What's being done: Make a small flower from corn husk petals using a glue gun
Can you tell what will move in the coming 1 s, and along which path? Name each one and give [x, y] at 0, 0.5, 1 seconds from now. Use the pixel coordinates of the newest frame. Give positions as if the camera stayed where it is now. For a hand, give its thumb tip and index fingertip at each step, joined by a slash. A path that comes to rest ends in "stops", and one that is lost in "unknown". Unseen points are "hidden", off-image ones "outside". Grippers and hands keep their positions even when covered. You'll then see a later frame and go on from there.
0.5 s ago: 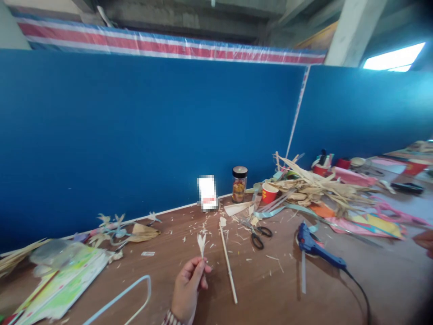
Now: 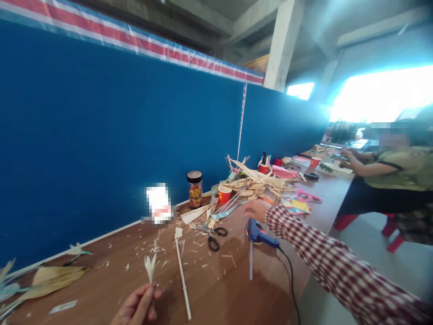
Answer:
light blue ribbon strip: [230, 210] [237, 203] [229, 177]
right hand: [248, 200]/[245, 212] [215, 214]/[214, 212] [215, 159]/[215, 160]

